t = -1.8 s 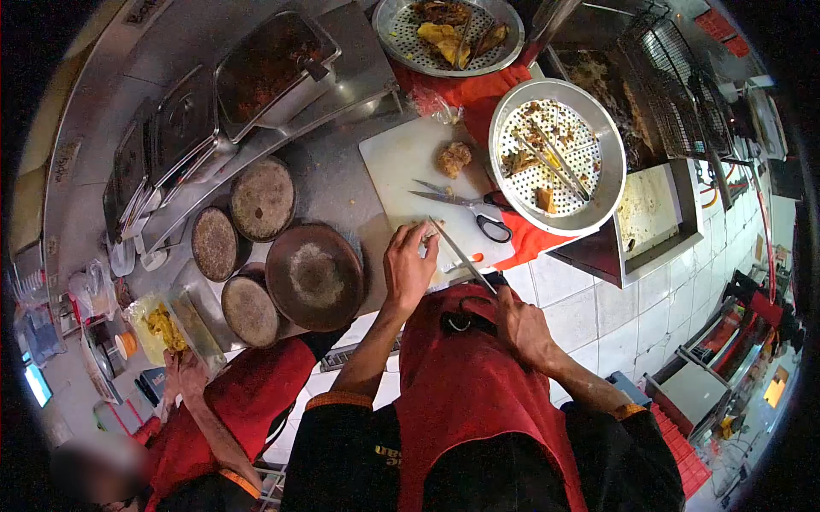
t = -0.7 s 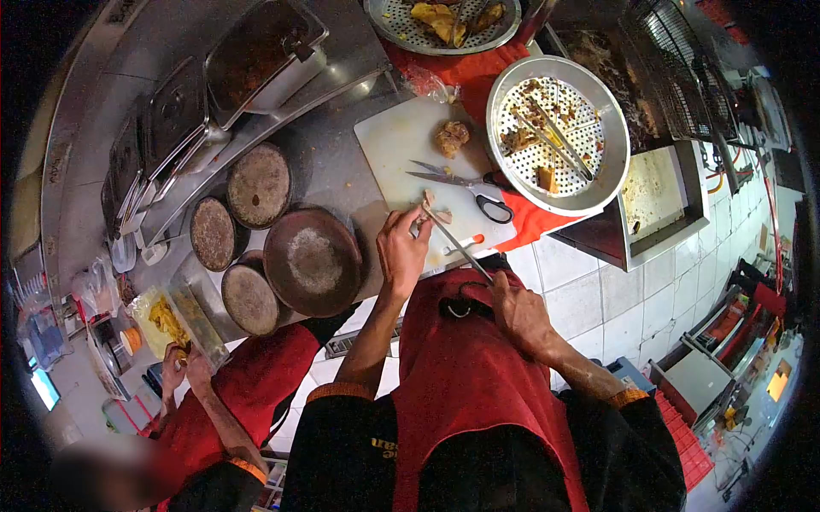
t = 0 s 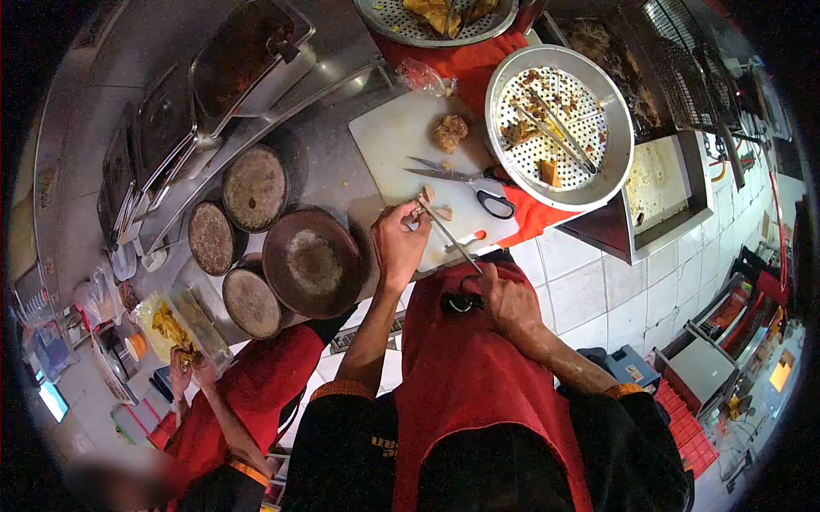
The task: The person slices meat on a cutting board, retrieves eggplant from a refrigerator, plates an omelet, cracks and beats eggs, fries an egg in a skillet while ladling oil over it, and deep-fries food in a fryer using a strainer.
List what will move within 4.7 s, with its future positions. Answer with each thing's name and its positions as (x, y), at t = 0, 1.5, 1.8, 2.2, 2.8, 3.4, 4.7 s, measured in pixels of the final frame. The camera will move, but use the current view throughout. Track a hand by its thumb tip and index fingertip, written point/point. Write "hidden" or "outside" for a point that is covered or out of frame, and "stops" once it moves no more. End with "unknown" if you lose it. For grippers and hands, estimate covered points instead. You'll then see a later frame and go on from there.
red-handled kitchen knife: (460, 248) (476, 250) (472, 254) (476, 252) (488, 249) (473, 256) (465, 258)
left hand: (423, 216)/(416, 206) (424, 246)/(421, 225) (423, 243)/(428, 227) (422, 242)/(431, 226) (426, 237)/(430, 222) (431, 233)/(421, 222) (425, 236)/(416, 228)
right hand: (488, 288)/(492, 272) (529, 288)/(524, 262) (528, 277)/(527, 268) (522, 273)/(514, 253) (531, 272)/(528, 254) (512, 291)/(515, 278) (494, 287)/(505, 279)

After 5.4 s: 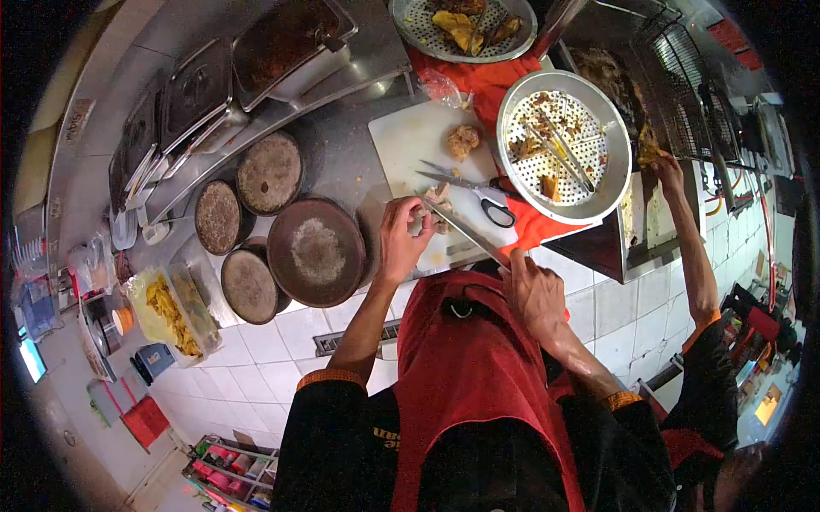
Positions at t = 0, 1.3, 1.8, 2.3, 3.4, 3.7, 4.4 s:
red-handled kitchen knife: (477, 239) (435, 172) (435, 192) stops
sliced meat pieces: (436, 209) (432, 206) (389, 190) (390, 209) (643, 295) (652, 313) (682, 357)
left hand: (427, 219)/(419, 199) (428, 213)/(432, 197) (395, 172)/(391, 172) (390, 189)/(389, 191) (655, 306)/(660, 268) (514, 160)/(516, 128) (665, 307)/(666, 297)
right hand: (512, 272)/(518, 265) (453, 219)/(463, 197) (492, 233)/(496, 223) (486, 227)/(497, 193) (645, 267)/(639, 260) (667, 297)/(664, 289) (689, 352)/(688, 347)

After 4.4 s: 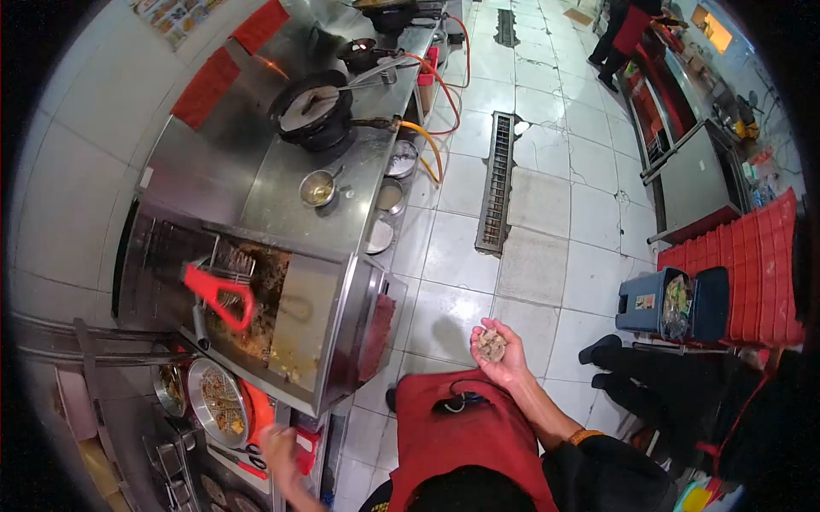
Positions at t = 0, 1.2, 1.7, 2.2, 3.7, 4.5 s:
sliced meat pieces: (491, 344) (547, 141) hidden hidden (189, 414) (267, 366)
long-handled metal strainer: hidden hidden hidden hidden (166, 371) (265, 364)
left hand: (287, 432)/(278, 427) (402, 200)/(393, 198) unknown
right hand: (497, 322)/(485, 322) (538, 132)/(534, 133) unknown

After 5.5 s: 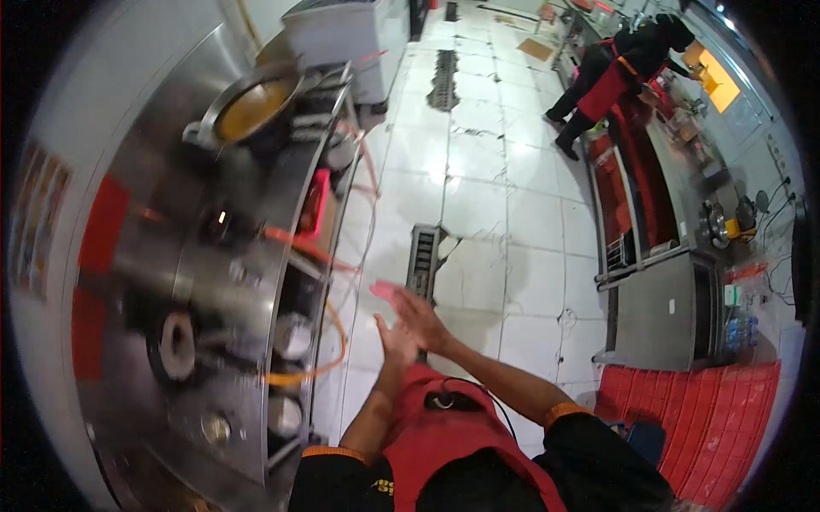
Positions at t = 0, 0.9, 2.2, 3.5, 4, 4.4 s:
left hand: (371, 316)/(409, 306) outside outside outside stops
right hand: (395, 305)/(387, 287) (511, 32)/(509, 33) outside outside outside outside

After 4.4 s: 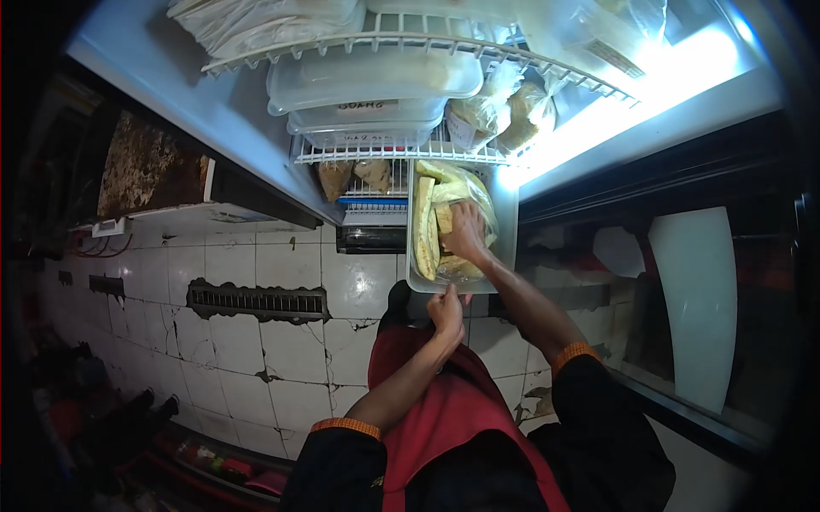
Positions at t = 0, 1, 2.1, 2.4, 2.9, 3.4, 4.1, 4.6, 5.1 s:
plastic tub of eggplant slices: (461, 230) (467, 187) hidden hidden hidden hidden hidden hidden hidden
long eggplant slice: (446, 224) (528, 372) hidden hidden (79, 287) (47, 312) (25, 268) hidden hidden
left hand: (451, 284)/(460, 290) (464, 199)/(470, 209) (189, 377)/(194, 378) (118, 344)/(121, 341) (134, 400)/(135, 399) (49, 318)/(51, 315) (32, 297)/(33, 296) (45, 305)/(47, 307) (35, 271)/(36, 272)
right hand: (446, 230)/(453, 204) (549, 382)/(566, 364) (328, 413)/(333, 407) (208, 323)/(211, 319) (78, 286)/(79, 284) (44, 307)/(45, 306) (25, 267)/(25, 265) (33, 233)/(33, 232) (31, 244)/(30, 243)

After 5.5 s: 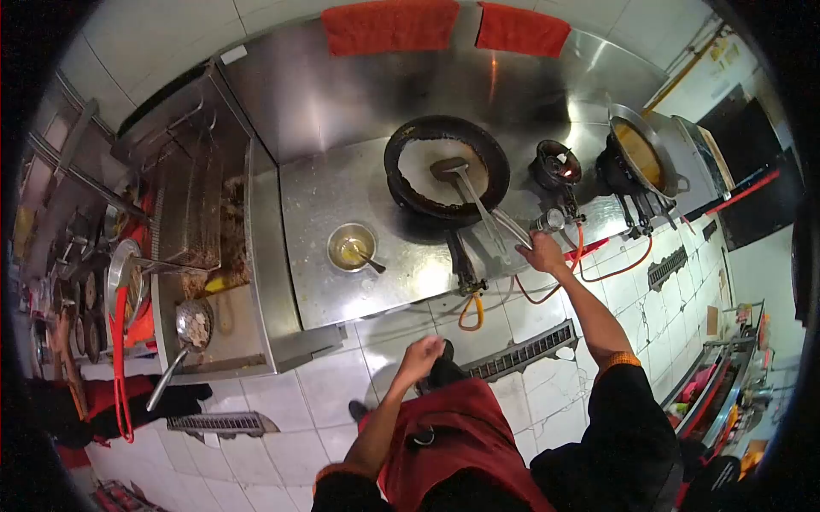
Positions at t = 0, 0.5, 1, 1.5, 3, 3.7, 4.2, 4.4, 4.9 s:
black skillet: (446, 170) (450, 148) (447, 167) (450, 166) (622, 181) (619, 178) stops
long metal ladle: (450, 168) (450, 168) (450, 168) (450, 166) (637, 155) (637, 144) (638, 152) (632, 149) (639, 155)
left hand: (441, 346)/(441, 341) (466, 287)/(464, 286) (448, 292)/(451, 293) (500, 263)/(500, 255) (658, 238)/(658, 245) (655, 234)/(652, 240) stops
right hand: (522, 252)/(532, 238) (531, 233)/(539, 227) (517, 253)/(528, 250) (490, 239)/(498, 215) (672, 181)/(673, 186) (679, 187)/(677, 185) (686, 187)/(683, 189) (684, 193)/(681, 191) (676, 185)/(675, 187)

